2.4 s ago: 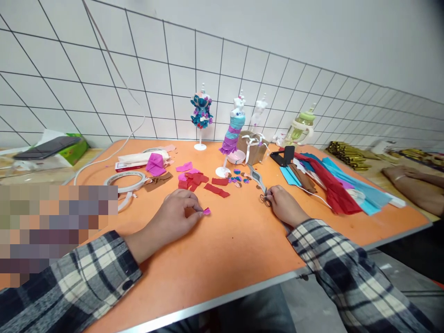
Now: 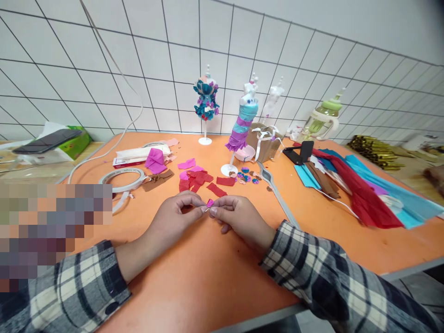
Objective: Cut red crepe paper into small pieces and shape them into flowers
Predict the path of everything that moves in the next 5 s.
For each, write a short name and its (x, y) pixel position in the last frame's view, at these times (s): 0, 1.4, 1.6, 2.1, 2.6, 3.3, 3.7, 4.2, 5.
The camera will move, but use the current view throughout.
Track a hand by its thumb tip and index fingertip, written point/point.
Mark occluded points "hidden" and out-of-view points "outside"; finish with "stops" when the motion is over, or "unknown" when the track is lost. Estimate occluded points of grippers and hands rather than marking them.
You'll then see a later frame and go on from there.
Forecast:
small magenta crepe paper flower: (210, 203) (207, 200) (207, 212) (213, 247) (209, 226) (205, 200) (210, 210) (215, 250) (209, 212)
left hand: (206, 208)/(205, 214) (205, 203)/(203, 209) (202, 210)/(203, 217) (209, 242)/(211, 251) (207, 229)/(208, 235) (203, 203)/(198, 208) (206, 209)/(202, 217) (212, 246)/(209, 254) (205, 215)/(202, 222)
right hand: (206, 213)/(210, 213) (206, 209)/(209, 207) (207, 221)/(209, 209) (210, 239)/(209, 232) (210, 229)/(206, 228) (207, 212)/(207, 211) (207, 216)/(210, 217) (210, 248)/(212, 244) (213, 232)/(212, 236)

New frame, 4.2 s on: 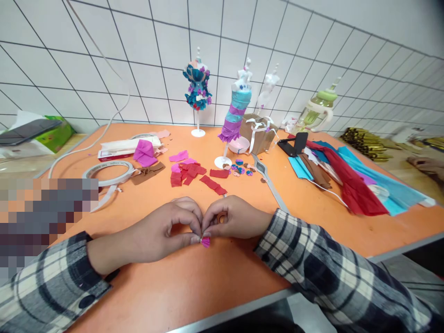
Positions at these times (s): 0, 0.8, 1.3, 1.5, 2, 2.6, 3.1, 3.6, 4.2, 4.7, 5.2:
small magenta crepe paper flower: (206, 241) (200, 204) (201, 214) (206, 214) (201, 206) (200, 199) (203, 205) (199, 203) (193, 192) (191, 191) (188, 188)
small metal scissors: hidden hidden hidden hidden hidden hidden hidden hidden (226, 214) (239, 204) (235, 193)
left hand: (203, 238)/(201, 246) (197, 207)/(194, 215) (201, 213)/(199, 222) (202, 214)/(201, 222) (200, 208)/(204, 207) (200, 203)/(202, 202) (203, 209)/(200, 209) (201, 210)/(201, 189) (196, 193)/(191, 198) (194, 191)/(191, 195) (191, 189)/(188, 194)
right hand: (202, 240)/(204, 236) (203, 224)/(203, 228) (202, 215)/(202, 212) (205, 218)/(199, 211) (209, 205)/(204, 205) (200, 205)/(207, 196) (201, 215)/(199, 196) (205, 205)/(203, 203) (228, 207)/(231, 201) (245, 214)/(245, 209) (246, 202)/(238, 196)

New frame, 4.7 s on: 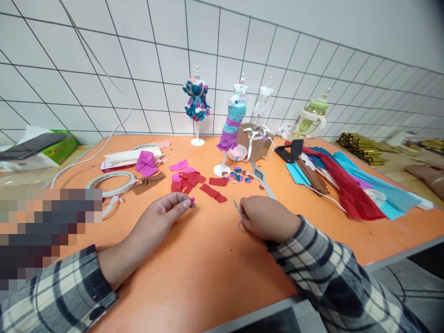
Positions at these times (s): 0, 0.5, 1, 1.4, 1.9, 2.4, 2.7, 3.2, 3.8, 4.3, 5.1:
small magenta crepe paper flower: (192, 200) (189, 197) (189, 196) (196, 203) (204, 214) (202, 213) (201, 212) stops
small metal scissors: (239, 212) (235, 201) (230, 196) (214, 221) (214, 232) (215, 232) (216, 232) (215, 228) (214, 226) (215, 223) (214, 222)
left hand: (195, 200)/(191, 204) (192, 198)/(189, 203) (192, 198)/(189, 203) (198, 203)/(194, 207) (203, 215)/(203, 217) (203, 213)/(200, 218) (202, 214)/(199, 217) (202, 214)/(197, 219) (203, 210)/(200, 217) stops
right hand: (245, 221)/(245, 216) (246, 209)/(238, 203) (225, 210)/(224, 199) (206, 245)/(217, 228) (203, 255)/(217, 236) (203, 253)/(215, 239) (203, 252)/(217, 240) (204, 249)/(217, 239) (205, 246)/(215, 239) (207, 243)/(216, 236) (207, 241)/(215, 236)

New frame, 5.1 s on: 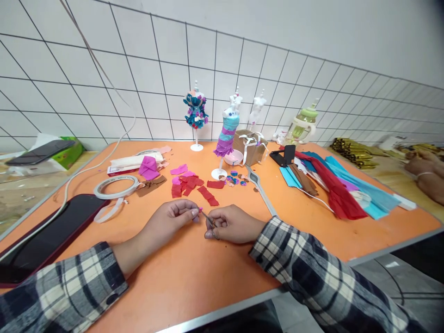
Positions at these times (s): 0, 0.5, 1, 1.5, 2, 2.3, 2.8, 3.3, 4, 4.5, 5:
small magenta crepe paper flower: (200, 210) (196, 208) (197, 208) (199, 209) (200, 208) (201, 211) (201, 211) (202, 212) (198, 207) (184, 192) (183, 191)
small metal scissors: (211, 222) (212, 217) (211, 218) (212, 220) (213, 221) (213, 224) (212, 224) (212, 225) (214, 214) (223, 216) (224, 225)
left hand: (203, 211)/(199, 216) (198, 210)/(197, 214) (199, 209)/(197, 212) (202, 212)/(198, 214) (201, 210)/(198, 213) (203, 213)/(200, 215) (203, 214)/(200, 217) (202, 215)/(201, 217) (199, 208)/(199, 210) (183, 191)/(186, 194) (180, 191)/(184, 192)
right hand: (204, 238)/(211, 235) (204, 235)/(210, 227) (206, 235)/(213, 226) (207, 236)/(213, 229) (206, 239)/(216, 234) (205, 241)/(214, 236) (205, 240)/(215, 236) (204, 241)/(214, 236) (210, 232)/(215, 218) (225, 233)/(221, 214) (226, 242)/(229, 225)

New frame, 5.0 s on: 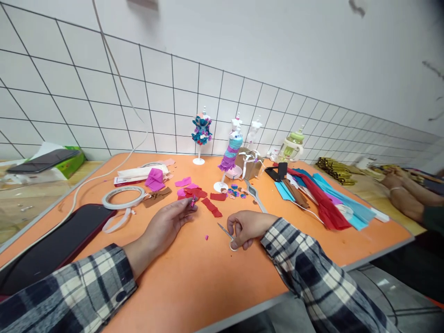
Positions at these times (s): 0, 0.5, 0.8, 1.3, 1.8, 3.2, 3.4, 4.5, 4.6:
small magenta crepe paper flower: (192, 202) (193, 203) (195, 204) (196, 208) (204, 214) (207, 208) (198, 211) (207, 218) (203, 214)
small metal scissors: (229, 235) (230, 228) (231, 223) (233, 214) stops
left hand: (190, 201)/(193, 202) (196, 207)/(195, 202) (197, 207)/(195, 203) (198, 210)/(196, 208) (206, 219)/(206, 216) (206, 212)/(206, 205) (209, 214)/(207, 217) (210, 218)/(207, 227) (207, 215)/(204, 222)
right hand: (231, 251)/(233, 235) (207, 238)/(203, 237) (213, 223)/(212, 225) (261, 166)/(259, 170) (264, 161)/(264, 150) (209, 209)/(206, 211) (205, 217)/(204, 215) (212, 220)/(210, 211) (220, 225)/(219, 217)

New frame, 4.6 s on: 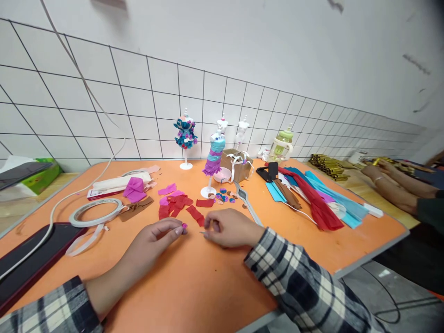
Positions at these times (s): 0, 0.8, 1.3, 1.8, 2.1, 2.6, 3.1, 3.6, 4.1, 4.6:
small magenta crepe paper flower: (184, 227) (184, 223) (181, 221) (187, 228) (187, 229) (186, 229) (186, 232) (186, 232) (186, 237) (186, 237)
small metal scissors: (203, 232) (208, 236) (195, 235) (194, 237) (194, 237) (195, 238) (196, 241) (197, 243) stops
left hand: (187, 228)/(186, 235) (187, 225)/(186, 226) (182, 223)/(182, 224) (186, 231)/(186, 232) (187, 233)/(186, 235) (186, 234)/(185, 236) (187, 236)/(185, 238) (188, 238)/(185, 239) (188, 241)/(186, 242) (190, 241)/(187, 243)
right hand: (204, 238)/(204, 228) (225, 243)/(218, 239) (189, 263)/(197, 240) (186, 266)/(198, 240) (187, 265)/(199, 240) (187, 264)/(202, 245) (186, 269)/(200, 250) (189, 269)/(200, 252) (190, 272)/(201, 254) (190, 272)/(203, 254)

